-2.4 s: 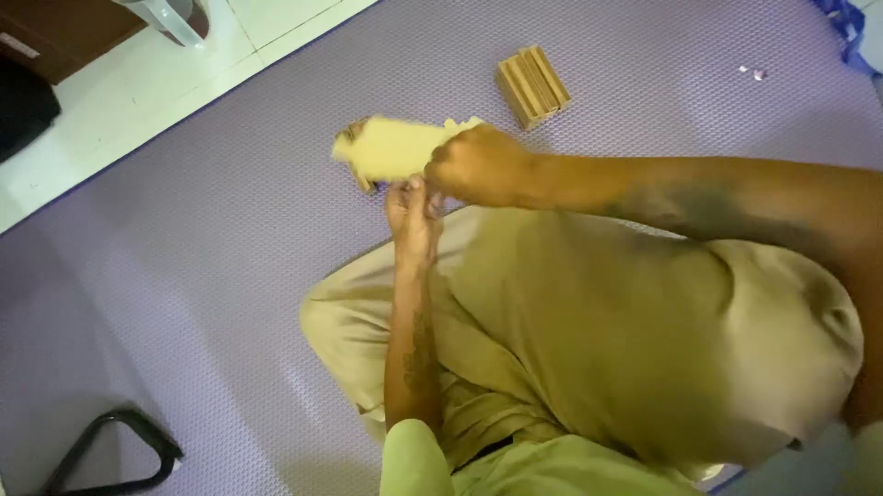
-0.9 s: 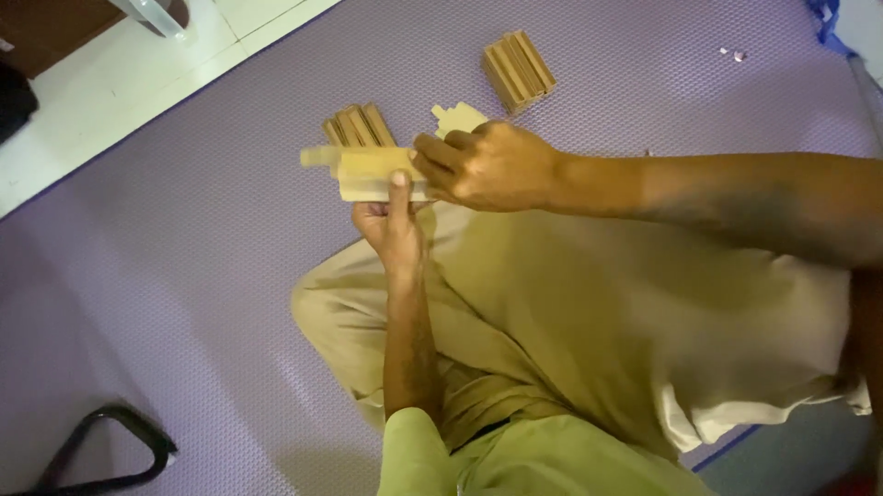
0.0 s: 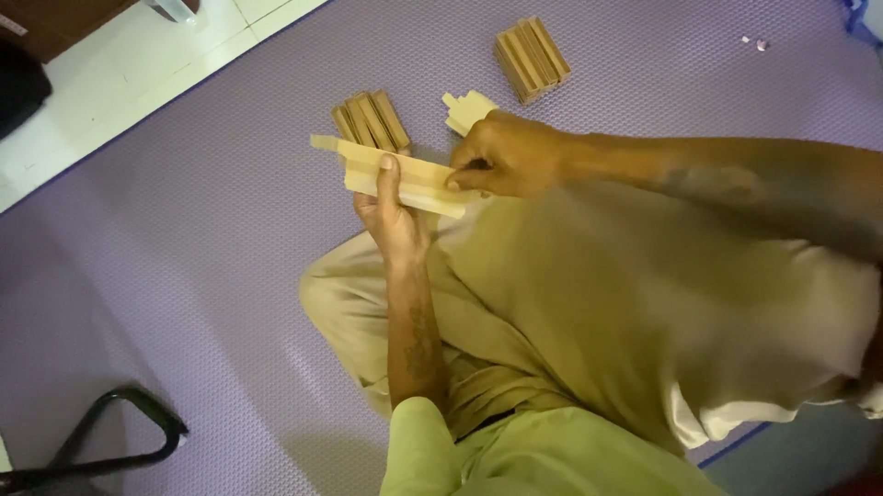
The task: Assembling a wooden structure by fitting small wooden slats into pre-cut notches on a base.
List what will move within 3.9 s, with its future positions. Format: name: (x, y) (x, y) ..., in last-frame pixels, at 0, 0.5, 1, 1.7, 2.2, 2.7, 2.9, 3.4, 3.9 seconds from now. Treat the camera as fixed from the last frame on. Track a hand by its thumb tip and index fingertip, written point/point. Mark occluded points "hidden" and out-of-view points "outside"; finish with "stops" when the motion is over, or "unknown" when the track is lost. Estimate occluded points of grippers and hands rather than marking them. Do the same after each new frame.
tan cardboard box blank: (400, 178) (410, 181) (404, 186) (391, 183) (414, 164) (410, 167) (407, 163) (412, 163) (415, 161)
left hand: (389, 152)/(382, 152) (408, 153)/(395, 149) (360, 155)/(360, 154) (352, 155)/(346, 149) (438, 161)/(435, 156) (386, 157)/(388, 129) (389, 156)/(388, 128) (419, 158)/(410, 132) (412, 160)/(407, 140)
right hand: (454, 186)/(471, 193) (449, 181)/(484, 189) (452, 189)/(490, 203) (450, 191)/(475, 202) (438, 160)/(490, 165) (451, 168)/(497, 178) (445, 187)/(447, 137) (444, 184)/(461, 155) (443, 156)/(450, 151)

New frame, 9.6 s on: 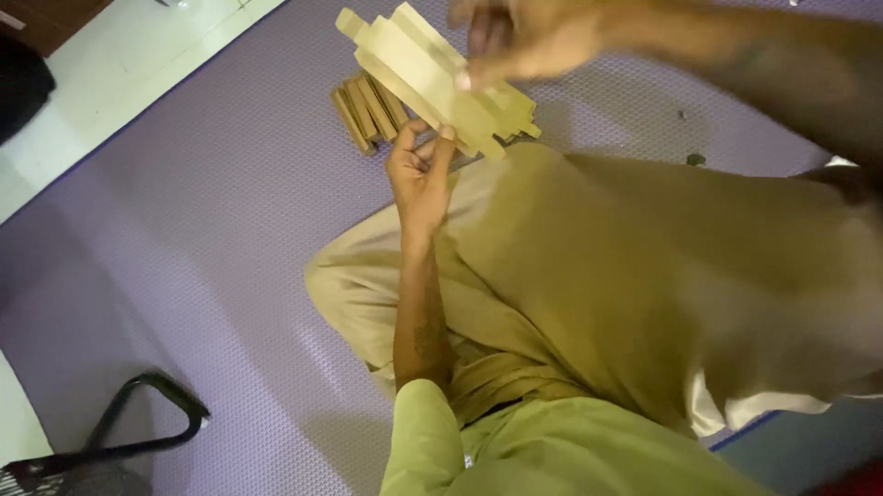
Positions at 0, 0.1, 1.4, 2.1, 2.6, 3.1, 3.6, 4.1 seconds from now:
tan cardboard box blank: (435, 80) (434, 80) (428, 122) (440, 121) (426, 113) (428, 116) (448, 131) (432, 125)
left hand: (449, 131)/(438, 131) (449, 131)/(447, 128) (415, 121)/(391, 116) (391, 116)/(393, 176) (369, 116)/(378, 174) (384, 121)/(375, 95) (409, 120)/(405, 126) (395, 119)/(392, 123)
right hand: (459, 84)/(459, 18) (456, 89)/(470, 87) (446, 117)/(433, 84) (466, 92)/(528, 91) (479, 86)/(490, 85) (468, 95)/(444, 96) (456, 109)/(497, 103) (460, 96)/(515, 90)

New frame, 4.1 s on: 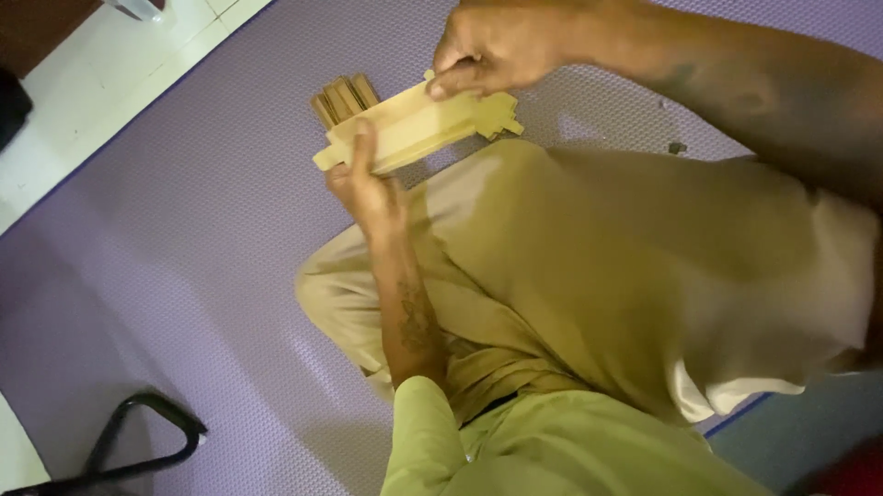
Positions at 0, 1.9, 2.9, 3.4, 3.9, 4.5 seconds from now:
tan cardboard box blank: (407, 127) (477, 137) (480, 121) (479, 120) (387, 62) (405, 108)
left hand: (369, 123)/(367, 127) (439, 159)/(447, 164) (446, 156)/(455, 144) (441, 149)/(433, 183) (408, 125)/(417, 129) (408, 128)/(404, 122)

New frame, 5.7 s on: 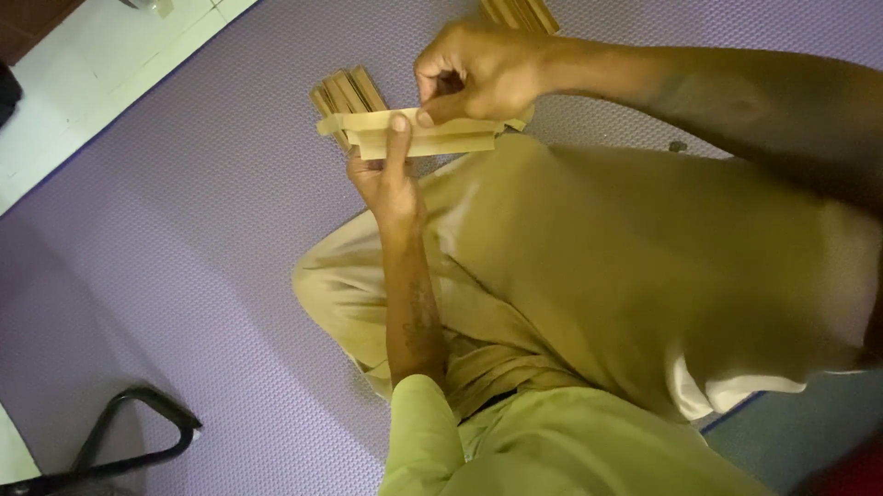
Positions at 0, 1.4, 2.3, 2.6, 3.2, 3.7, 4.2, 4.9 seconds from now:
tan cardboard box blank: (421, 132) (385, 103) (388, 112) (374, 115) (363, 107) (356, 111) (365, 119) (360, 136)
left hand: (399, 119)/(390, 109) (394, 127)/(360, 91) (382, 116)/(395, 126) (381, 119)/(390, 132) (408, 113)/(396, 113) (395, 116)/(387, 113) (358, 121)/(351, 109) (342, 124)/(339, 122)
right hand: (420, 119)/(438, 117) (407, 86)/(399, 85) (420, 118)/(433, 117) (413, 115)/(423, 112) (411, 110)/(427, 126) (408, 126)/(424, 123) (418, 99)/(431, 108) (413, 102)/(428, 109)

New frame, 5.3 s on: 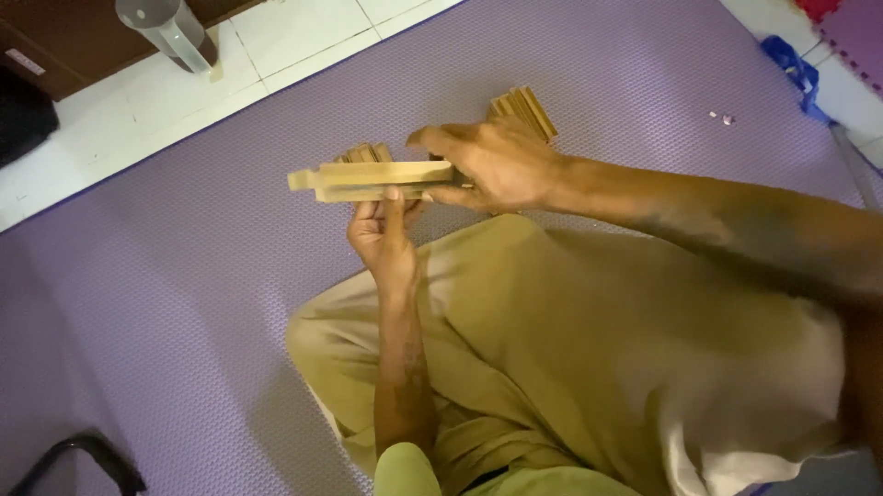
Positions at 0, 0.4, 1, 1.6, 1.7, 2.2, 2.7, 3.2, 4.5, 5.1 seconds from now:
tan cardboard box blank: (386, 180) (399, 172) (400, 183) (404, 173) (405, 176) (415, 180) (415, 182) (415, 199) (404, 208) (405, 187)
left hand: (392, 184)/(387, 170) (408, 185)/(402, 162) (416, 186)/(415, 199) (424, 182)/(417, 165) (424, 183)/(419, 176) (426, 191)/(416, 182) (416, 194)/(419, 195) (433, 188)/(425, 181) (342, 189)/(358, 179) (403, 183)/(404, 182)
right hand: (430, 188)/(423, 154) (435, 164)/(428, 161) (439, 189)/(439, 184) (446, 174)/(444, 173) (446, 181)/(448, 182) (449, 169)/(439, 160) (444, 184)/(439, 165) (447, 199)/(447, 186) (454, 198)/(478, 203) (441, 182)/(446, 176)

